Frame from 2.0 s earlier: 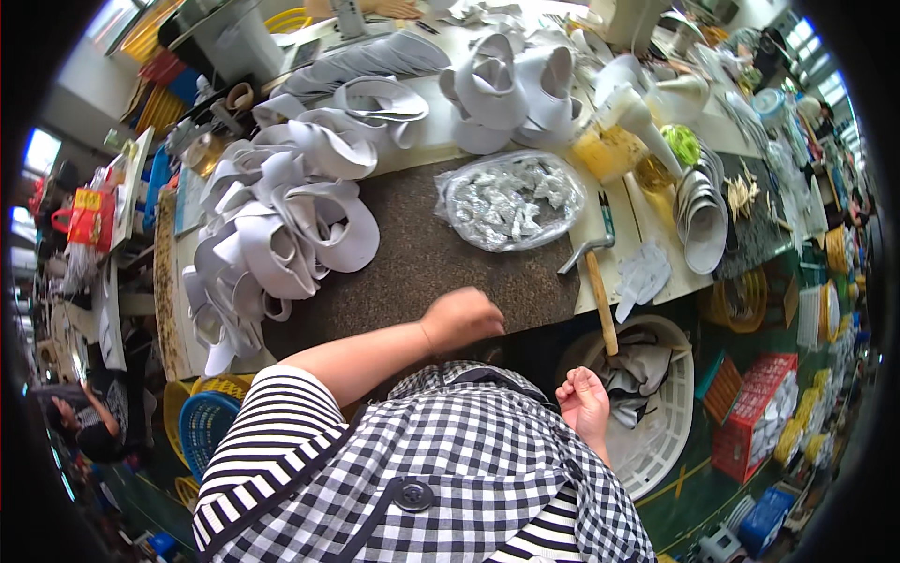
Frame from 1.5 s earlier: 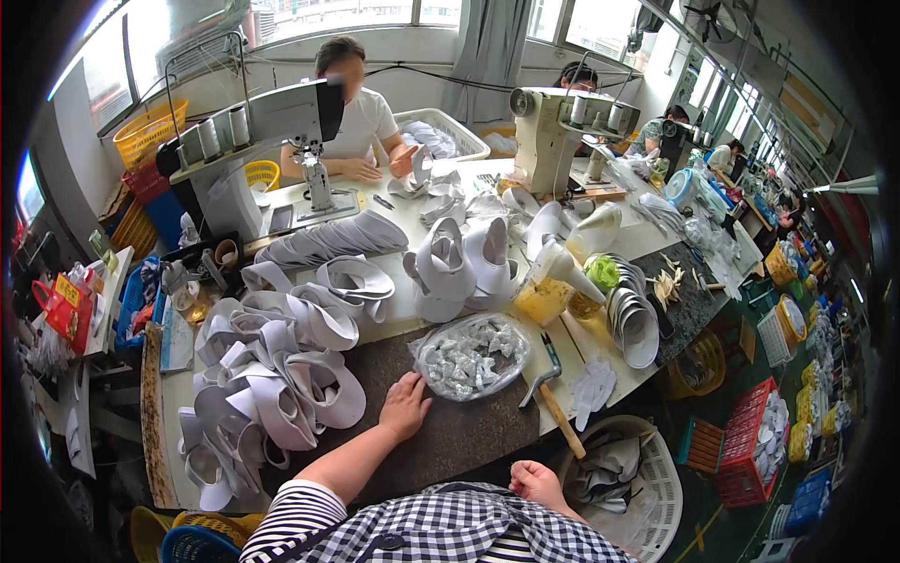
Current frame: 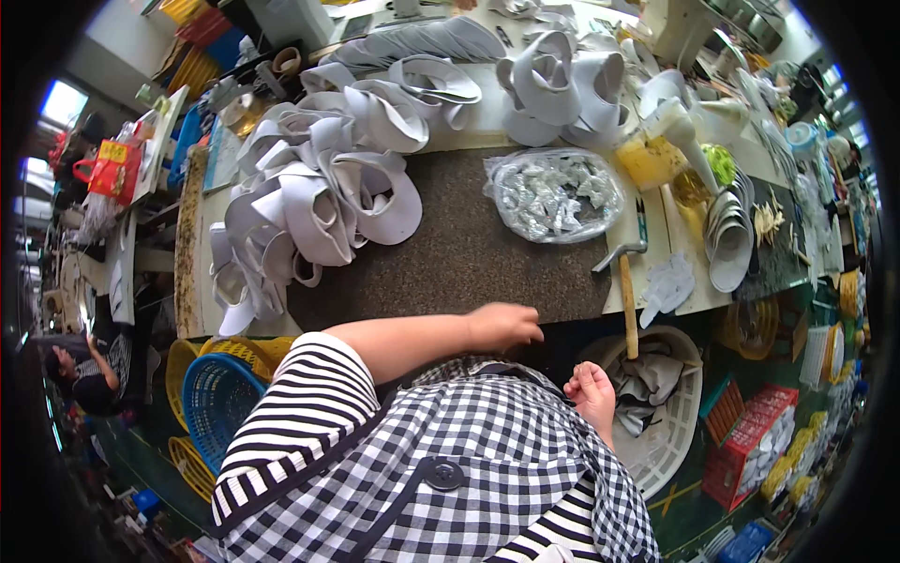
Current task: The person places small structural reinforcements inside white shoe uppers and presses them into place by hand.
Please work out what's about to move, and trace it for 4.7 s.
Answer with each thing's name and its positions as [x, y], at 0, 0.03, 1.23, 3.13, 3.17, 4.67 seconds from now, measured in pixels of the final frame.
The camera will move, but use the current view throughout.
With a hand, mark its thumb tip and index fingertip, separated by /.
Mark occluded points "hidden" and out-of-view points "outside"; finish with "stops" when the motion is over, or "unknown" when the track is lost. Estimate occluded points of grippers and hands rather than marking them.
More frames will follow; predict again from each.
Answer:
left hand: [523, 346]/[535, 338] [522, 331]/[530, 322] [567, 356]/[573, 343] [575, 285]/[578, 279] [573, 284]/[577, 278] [557, 189]/[548, 178]
right hand: [584, 365]/[578, 367] [585, 366]/[579, 368] [573, 344]/[562, 349] [577, 283]/[565, 287] stops

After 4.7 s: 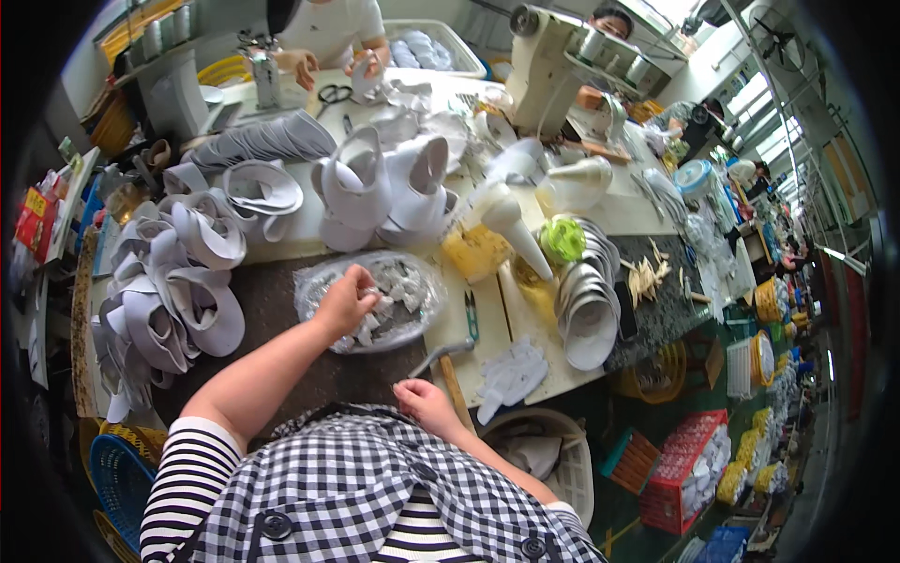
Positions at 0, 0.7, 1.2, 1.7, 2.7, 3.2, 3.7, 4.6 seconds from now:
small glittery silver bow: hidden [390, 306] [394, 316] [390, 319] [390, 323] [386, 332] [384, 323] [371, 318]
left hand: [378, 296]/[369, 284] [383, 285]/[383, 291] [388, 305]/[389, 313] [386, 305]/[386, 321] [389, 310]/[385, 328] [385, 310]/[384, 328] [376, 311]/[379, 316] [359, 303]/[366, 305]
right hand: [397, 386]/[395, 389] [406, 309]/[404, 312] [406, 319]/[408, 319] [399, 328]/[404, 327] [398, 334]/[400, 327] [400, 332]/[392, 331] [391, 322]/[392, 316] [390, 310]/[386, 306]

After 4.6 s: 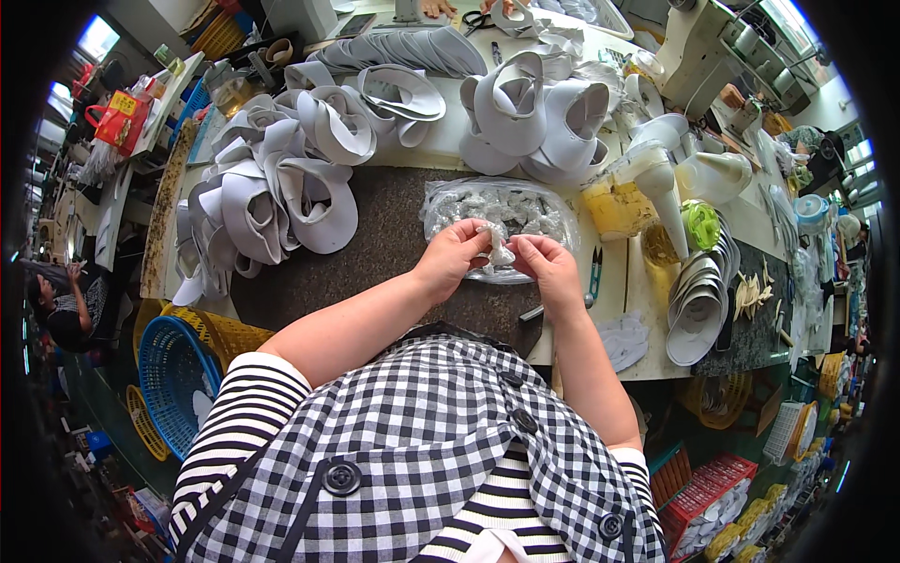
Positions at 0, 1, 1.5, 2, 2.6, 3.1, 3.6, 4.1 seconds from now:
small glittery silver bow: [498, 246] [501, 267] [523, 255] [510, 288] [520, 254] [520, 247] [564, 264] [597, 290]
white shoe upper: [401, 90] [401, 90] [401, 90] [400, 78] [387, 139] [464, 290] [477, 307] [474, 354]
white shoe upper: [405, 108] [405, 108] [405, 108] [401, 95] [370, 162] [440, 294] [447, 303] [370, 202]
left hand: [489, 227]/[495, 231] [497, 259]/[495, 258] [473, 176]/[481, 183] [419, 107]/[423, 111] [376, 219]/[372, 178] [406, 259]/[456, 273] [424, 253]/[465, 268] [339, 198]/[348, 186]
right hand: [520, 243]/[515, 237] [506, 268]/[500, 261] [528, 253]/[516, 252] [515, 285]/[505, 286] [518, 256]/[509, 246] [523, 250]/[509, 227] [572, 269]/[553, 258] [604, 285]/[585, 281]

